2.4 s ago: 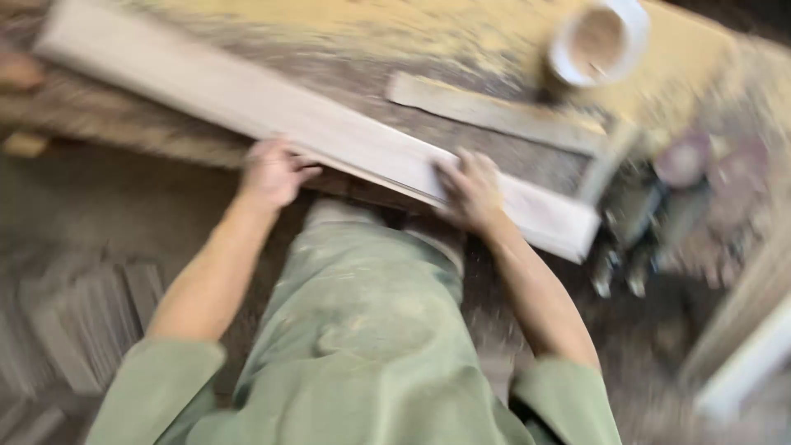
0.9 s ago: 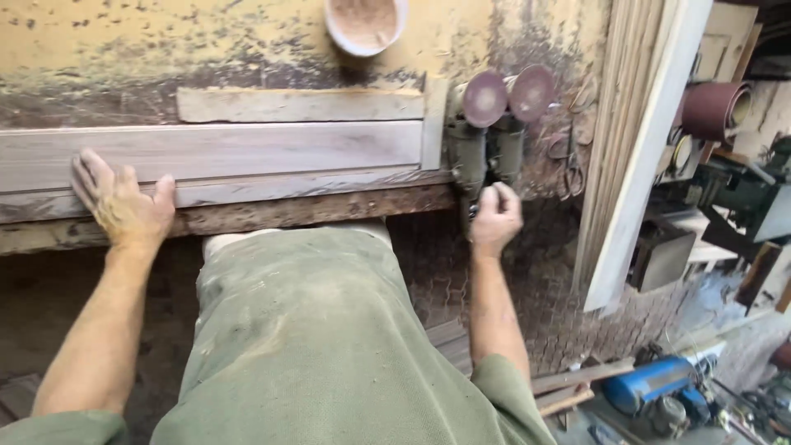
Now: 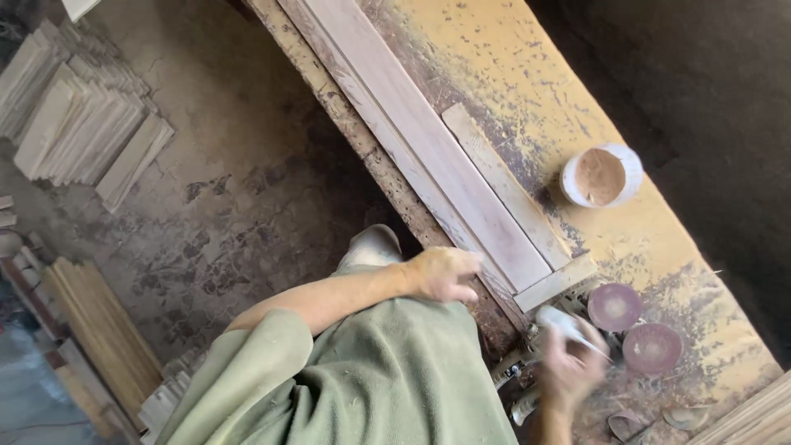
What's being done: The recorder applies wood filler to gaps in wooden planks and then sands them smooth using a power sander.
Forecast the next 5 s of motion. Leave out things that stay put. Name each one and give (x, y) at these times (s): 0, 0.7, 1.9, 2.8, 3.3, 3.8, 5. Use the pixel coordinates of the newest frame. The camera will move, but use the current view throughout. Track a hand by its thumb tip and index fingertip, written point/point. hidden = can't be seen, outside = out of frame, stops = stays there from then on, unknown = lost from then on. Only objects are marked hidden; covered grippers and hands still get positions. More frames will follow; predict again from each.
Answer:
small white glue bottle with nozzle: (560, 325) (327, 16) outside (404, 71) (477, 179) (525, 246) (514, 249)
left hand: (477, 290)/(462, 280) (336, 31)/(328, 31) outside/(321, 3) (403, 88)/(397, 88) (471, 192)/(466, 183) (520, 257)/(508, 250) (509, 260)/(495, 253)
right hand: (550, 325)/(577, 318) (586, 170)/(592, 164) (472, 107)/(487, 114) (418, 126)/(445, 97) (516, 292)/(565, 286) (521, 307)/(566, 307) (528, 309)/(572, 307)

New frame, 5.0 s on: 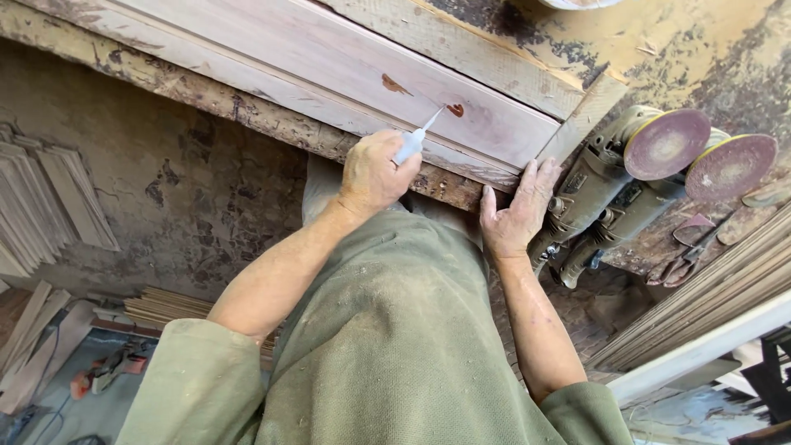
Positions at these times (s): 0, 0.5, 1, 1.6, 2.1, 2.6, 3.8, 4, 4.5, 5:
small white glue bottle with nozzle: (410, 145) (440, 151) (455, 158) (688, 225) (701, 224) stops
olive power sander with round disc: (596, 183) (596, 183) (596, 183) (596, 183) (606, 171) (570, 181) (109, 0) outside outside outside
left hand: (419, 155)/(401, 155) (446, 159)/(429, 164) (459, 168)/(448, 152) (479, 207)/(476, 184) (431, 193)/(422, 169) (427, 232)/(427, 195) outside outside outside outside
right hand: (485, 186)/(533, 160) (487, 187)/(535, 161) (485, 199)/(521, 170) (677, 216)/(708, 219) (584, 190)/(648, 186) (517, 196)/(551, 175) outside outside outside outside

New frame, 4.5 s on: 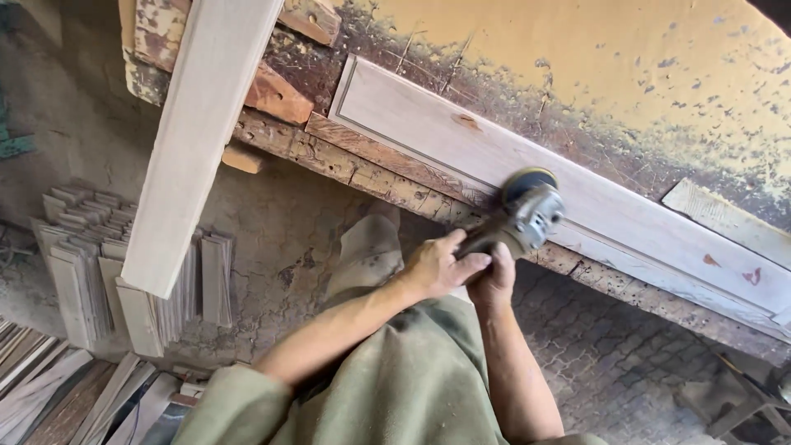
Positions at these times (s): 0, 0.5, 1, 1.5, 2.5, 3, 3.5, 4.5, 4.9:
olive power sander with round disc: (504, 229) (373, 147) (493, 205) (364, 153) (722, 343) (608, 308) (675, 338) (604, 310) (715, 341)
left hand: (485, 264)/(478, 254) (364, 183)/(364, 183) (481, 234)/(460, 228) (354, 190)/(359, 183) (765, 390)/(727, 361) (626, 350)/(609, 334) (708, 382)/(684, 365) (620, 352)/(604, 338) (759, 391)/(715, 361)
right hand: (504, 243)/(481, 229) (353, 166)/(364, 148) (481, 217)/(465, 212) (351, 176)/(358, 157) (748, 364)/(733, 349) (634, 344)/(633, 319) (701, 363)/(694, 349) (627, 345)/(623, 318) (749, 365)/(735, 347)

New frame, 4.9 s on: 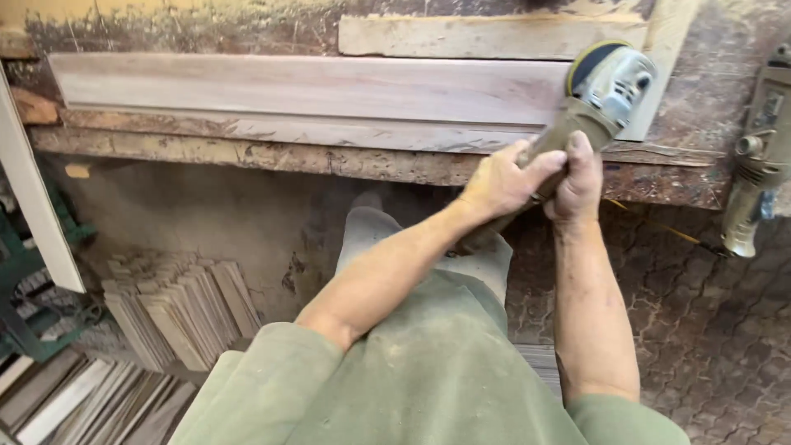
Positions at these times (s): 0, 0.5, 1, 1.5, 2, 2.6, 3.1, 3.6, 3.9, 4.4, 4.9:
olive power sander with round disc: (569, 138) (453, 144) (451, 102) (62, 102) (176, 113) (564, 120) (163, 100) (71, 128) (205, 124) (562, 129) (169, 146)
left hand: (575, 158)/(550, 158) (434, 170)/(437, 170) (434, 134)/(433, 134) (42, 120)/(85, 123) (156, 127)/(197, 137) (533, 135)/(534, 145) (135, 126)/(181, 134) (63, 151)/(104, 153) (200, 151)/(218, 150) (533, 152)/(522, 146) (140, 173)/(174, 174)
right hand: (580, 135)/(559, 123) (416, 146)/(436, 149) (451, 110)/(441, 98) (51, 112)/(63, 97) (159, 115)/(174, 107) (556, 121)/(544, 103) (158, 106)/(163, 109) (38, 135)/(63, 124) (174, 129)/(202, 118) (608, 130)/(570, 108) (171, 154)/(174, 146)

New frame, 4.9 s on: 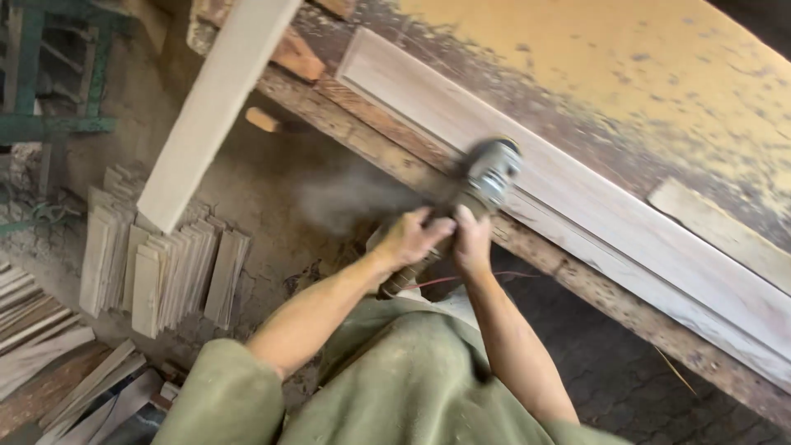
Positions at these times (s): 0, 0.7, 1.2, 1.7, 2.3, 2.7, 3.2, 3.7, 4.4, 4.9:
olive power sander with round disc: (467, 208) (424, 189) (697, 397) outside outside outside outside outside outside outside
left hand: (454, 226)/(443, 223) (416, 209)/(410, 204) outside/(711, 420) outside outside outside (579, 419)/(567, 382) (594, 379)/(588, 354) (761, 411)/(731, 380) outside
right hand: (458, 210)/(455, 201) (415, 192)/(427, 182) (734, 409)/(713, 390) outside outside outside outside outside outside outside

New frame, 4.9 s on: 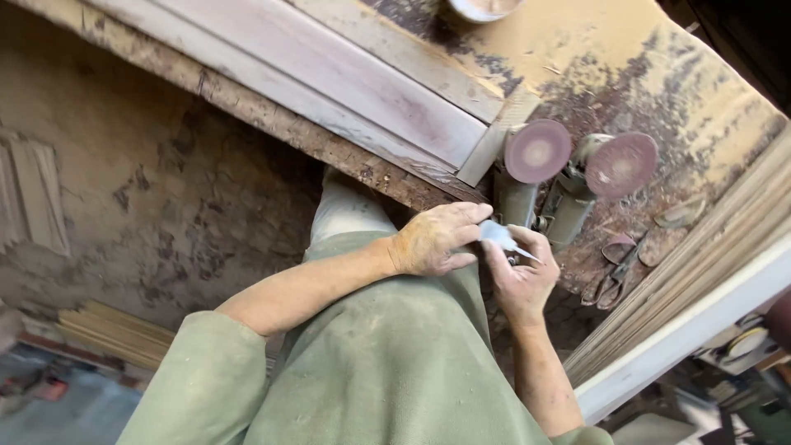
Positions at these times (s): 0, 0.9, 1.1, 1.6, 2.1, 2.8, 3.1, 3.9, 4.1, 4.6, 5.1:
small white glue bottle with nozzle: (498, 236) (362, 140) (359, 140) (358, 139) (348, 146) (343, 143) (343, 143) (374, 146) (374, 144) (373, 134) (337, 121)
left hand: (479, 255)/(480, 233) (371, 143)/(359, 153) (368, 142)/(357, 152) (364, 142)/(356, 151) (361, 145)/(350, 159) (359, 142)/(346, 155) (352, 148)/(351, 146) (388, 145)/(366, 168) (389, 145)/(365, 165) (388, 133)/(365, 156) (347, 120)/(338, 138)
right hand: (488, 243)/(513, 227) outside outside (404, 163)/(405, 164) (397, 119)/(398, 103) (351, 172)/(395, 117) (352, 160)/(387, 107) (419, 228)/(448, 180) (419, 229)/(447, 180) (421, 229)/(451, 181) (407, 214)/(448, 173)

